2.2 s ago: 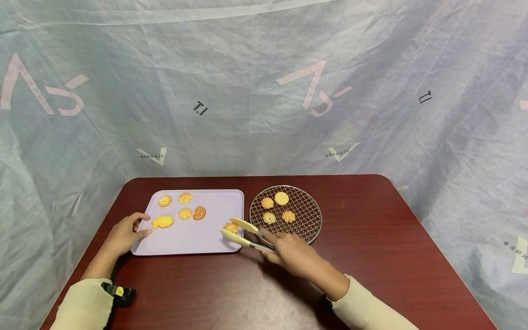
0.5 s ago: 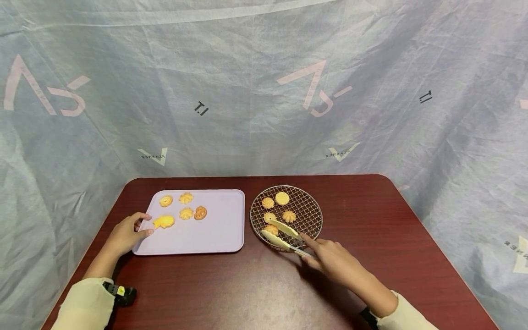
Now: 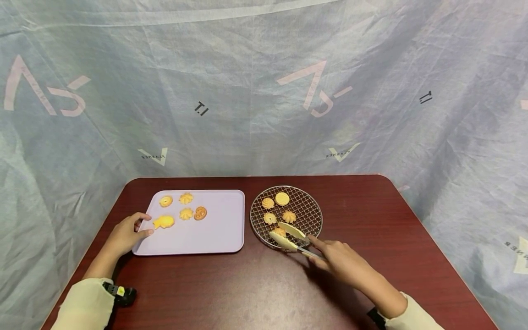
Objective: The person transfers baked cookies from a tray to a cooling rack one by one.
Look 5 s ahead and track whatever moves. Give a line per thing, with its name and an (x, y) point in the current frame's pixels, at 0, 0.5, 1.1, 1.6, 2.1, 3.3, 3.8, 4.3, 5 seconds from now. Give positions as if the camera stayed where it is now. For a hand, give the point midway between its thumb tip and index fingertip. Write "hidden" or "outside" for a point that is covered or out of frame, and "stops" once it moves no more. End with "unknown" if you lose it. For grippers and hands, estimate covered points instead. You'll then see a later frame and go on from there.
metal tongs with cream tips: (298, 242) (298, 242) (297, 242) (296, 242) (288, 239) (267, 235) (258, 233) (248, 232) (237, 231)
right hand: (309, 248) (310, 247) (310, 245) (307, 245) (298, 241) (275, 236) (266, 234) (256, 234) (244, 232)

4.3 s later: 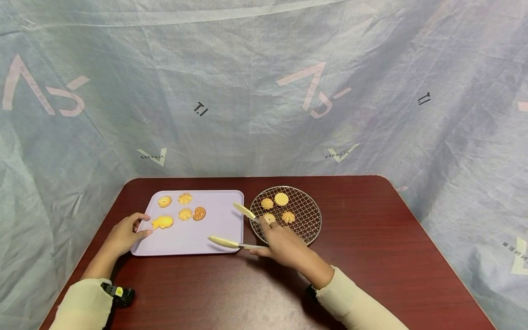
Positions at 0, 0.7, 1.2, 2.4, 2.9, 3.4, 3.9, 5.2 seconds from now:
metal tongs with cream tips: (248, 233) (236, 231) (232, 231) (221, 226) (219, 223) (218, 221) (220, 220) (229, 218)
brown pretzel-shaped cookie: (199, 214) (199, 214) (199, 214) (199, 214) (199, 214) (202, 211) (203, 210) (212, 208)
right hand: (255, 234) (243, 232) (238, 232) (228, 228) (225, 225) (224, 224) (226, 224) (235, 222)

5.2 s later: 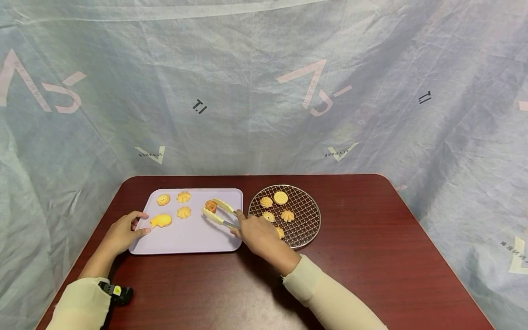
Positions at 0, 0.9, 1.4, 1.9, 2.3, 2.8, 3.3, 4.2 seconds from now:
metal tongs with cream tips: (229, 217) (239, 216) (246, 214) (254, 214) (262, 214) (272, 213) (281, 211) (300, 210)
brown pretzel-shaped cookie: (211, 206) (221, 203) (228, 201) (235, 200) (244, 199) (254, 197) (264, 195) (284, 193)
right hand: (235, 221) (245, 220) (252, 220) (259, 219) (267, 218) (277, 218) (288, 216) (307, 214)

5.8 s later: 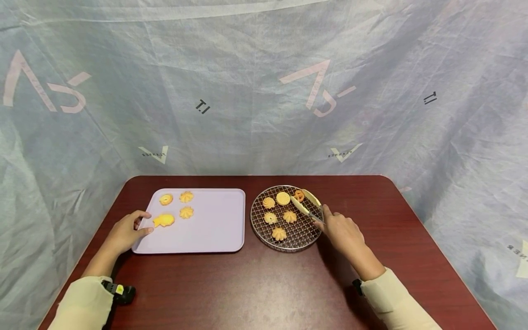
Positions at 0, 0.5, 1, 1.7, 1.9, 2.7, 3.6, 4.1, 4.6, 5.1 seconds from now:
metal tongs with cream tips: (314, 209) (315, 208) (310, 208) (300, 208) (296, 208) (282, 211) (270, 212) (263, 215) (254, 218) (245, 220)
right hand: (321, 214) (322, 213) (317, 212) (305, 212) (302, 212) (289, 212) (278, 215) (269, 216) (261, 219) (253, 221)

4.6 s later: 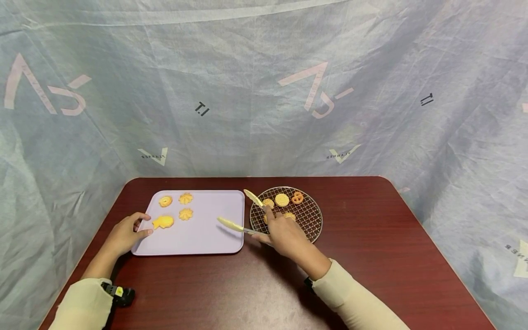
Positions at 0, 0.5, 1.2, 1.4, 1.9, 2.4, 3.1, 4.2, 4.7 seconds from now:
metal tongs with cream tips: (253, 219) (244, 221) (235, 225) (231, 227) (225, 229) (218, 229) (210, 227) (202, 226) (202, 225)
right hand: (261, 220) (252, 223) (241, 226) (237, 228) (232, 231) (225, 231) (216, 229) (206, 228) (207, 228)

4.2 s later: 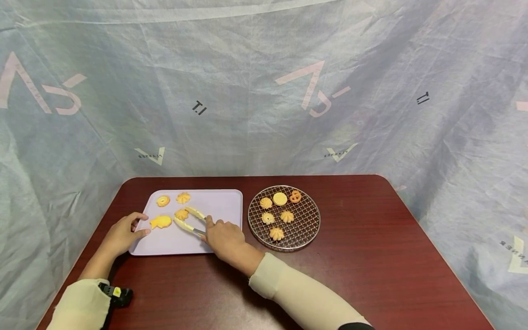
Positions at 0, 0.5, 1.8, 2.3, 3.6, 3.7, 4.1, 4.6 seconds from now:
metal tongs with cream tips: (200, 225) (200, 225) (208, 225) (212, 225) (230, 226) (233, 226) (242, 225) (256, 222)
flower-shaped golden cookie: (182, 214) (183, 215) (190, 215) (193, 215) (209, 214) (211, 213) (220, 212) (235, 208)
right hand: (205, 228) (205, 227) (214, 228) (218, 230) (237, 231) (239, 231) (247, 231) (261, 229)

